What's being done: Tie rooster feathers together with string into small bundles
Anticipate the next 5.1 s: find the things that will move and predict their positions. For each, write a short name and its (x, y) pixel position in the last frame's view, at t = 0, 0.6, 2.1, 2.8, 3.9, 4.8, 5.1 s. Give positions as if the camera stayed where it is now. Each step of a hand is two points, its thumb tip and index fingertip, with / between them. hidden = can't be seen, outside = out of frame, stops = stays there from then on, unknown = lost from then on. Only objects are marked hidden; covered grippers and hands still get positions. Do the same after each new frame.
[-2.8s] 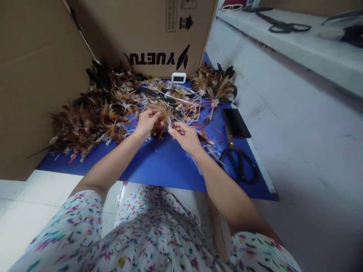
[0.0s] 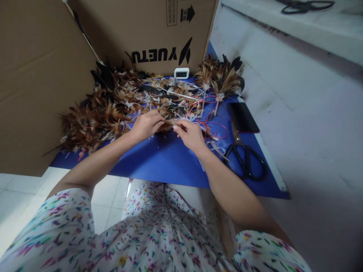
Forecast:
small bunch of tan and gray feathers: hidden (178, 117) (175, 119) (171, 123) (177, 124) (152, 98) (148, 97)
reddish brown feather: (166, 125) (167, 117) (105, 110) hidden hidden hidden hidden
left hand: (162, 121)/(163, 123) (175, 122)/(172, 128) (104, 101)/(102, 99) (165, 124)/(162, 129) (172, 133)/(168, 136) (153, 111)/(149, 118) (150, 110)/(148, 116)
right hand: (174, 127)/(172, 126) (177, 121)/(180, 123) (175, 120)/(175, 128) (172, 122)/(173, 130) (172, 125)/(177, 131) (184, 121)/(184, 123) (184, 124)/(182, 124)

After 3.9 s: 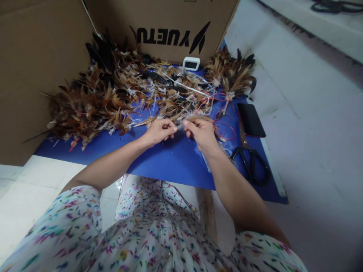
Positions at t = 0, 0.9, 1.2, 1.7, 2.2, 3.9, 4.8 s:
small bunch of tan and gray feathers: (187, 119) (163, 87) (157, 85) (155, 85) (156, 85) hidden (153, 89)
left hand: (180, 129)/(175, 131) (162, 102)/(156, 110) (158, 101)/(155, 107) (154, 102)/(154, 107) (154, 102)/(153, 107) (162, 110)/(160, 112) (154, 105)/(153, 108)
right hand: (182, 120)/(186, 128) (194, 117)/(193, 119) (193, 121)/(190, 119) (192, 121)/(189, 120) (177, 122)/(173, 123) (107, 78)/(103, 79) (178, 119)/(173, 122)

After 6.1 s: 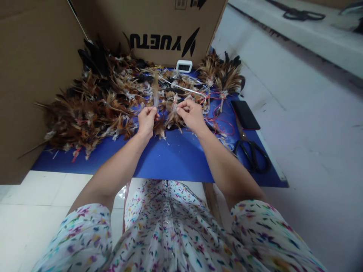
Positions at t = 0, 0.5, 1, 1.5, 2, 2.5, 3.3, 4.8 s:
small bunch of tan and gray feathers: (156, 91) (157, 90) (146, 88) (136, 87) (138, 87) (144, 88) (132, 87) (177, 102)
brown feather with fluffy white base: (172, 116) (163, 118) (133, 104) hidden hidden hidden hidden hidden
left hand: (155, 108)/(155, 111) (158, 105)/(156, 111) (152, 100)/(152, 108) (143, 99)/(143, 104) (145, 97)/(144, 104) (148, 100)/(147, 106) (139, 97)/(140, 103) (170, 113)/(169, 116)
right hand: (176, 109)/(178, 110) (160, 110)/(161, 109) (131, 95)/(129, 95) (160, 127)/(154, 126) (157, 125)/(157, 126) (163, 105)/(161, 107) (159, 111)/(160, 111) (178, 115)/(174, 117)

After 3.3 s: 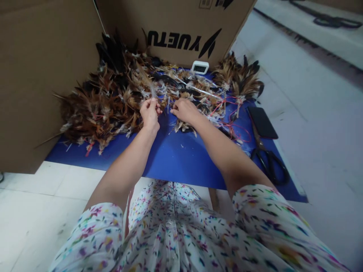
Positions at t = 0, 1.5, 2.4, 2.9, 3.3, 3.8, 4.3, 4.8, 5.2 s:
small bunch of tan and gray feathers: (150, 84) (195, 103) (196, 100) (192, 95) (175, 88) (179, 89) (187, 94) (188, 95) (186, 92)
left hand: (155, 95)/(156, 101) (186, 114)/(185, 117) (191, 119)/(188, 122) (189, 115)/(185, 119) (179, 105)/(176, 108) (181, 107)/(178, 110) (185, 114)/(182, 116) (184, 115)/(183, 118) (189, 110)/(183, 114)
right hand: (173, 111)/(173, 110) (195, 116)/(190, 118) (194, 117)/(187, 120) (198, 114)/(191, 112) (191, 129)/(189, 129) (198, 121)/(195, 124) (201, 116)/(199, 116) (202, 115)/(199, 116) (191, 114)/(191, 119)

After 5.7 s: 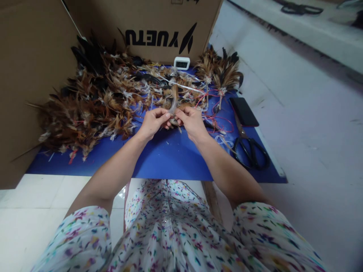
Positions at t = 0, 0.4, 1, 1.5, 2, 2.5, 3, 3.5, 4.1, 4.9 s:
small bunch of tan and gray feathers: (175, 97) (177, 97) (176, 98) (178, 99) (156, 86) (157, 86) (153, 86) (152, 86) (153, 87) (168, 92)
left hand: (175, 112)/(169, 117) (176, 113)/(170, 118) (174, 114)/(169, 119) (176, 114)/(170, 120) (161, 101)/(157, 109) (161, 102)/(158, 109) (157, 102)/(155, 108) (157, 102)/(155, 108) (158, 102)/(156, 108) (171, 109)/(166, 115)
right hand: (172, 106)/(177, 115) (176, 107)/(180, 113) (175, 109)/(178, 114) (173, 110)/(177, 114) (175, 122)/(173, 122) (170, 120)/(167, 120) (179, 108)/(176, 111) (190, 103)/(190, 101) (169, 126)/(171, 129) (175, 105)/(179, 108)

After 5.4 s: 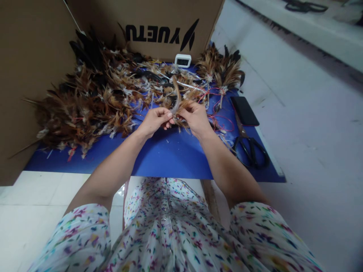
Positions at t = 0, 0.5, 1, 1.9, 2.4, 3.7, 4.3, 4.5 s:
small bunch of tan and gray feathers: (178, 97) (178, 102) (177, 104) (162, 89) stops
left hand: (178, 112)/(171, 119) (178, 114)/(171, 120) (177, 115)/(170, 121) (164, 104)/(160, 109) stops
right hand: (173, 105)/(178, 110) (172, 110)/(175, 111) (176, 114)/(175, 114) (175, 121)/(176, 121) (178, 111)/(180, 114) (179, 109)/(181, 110) (169, 117)/(170, 115) (171, 112)/(173, 119)

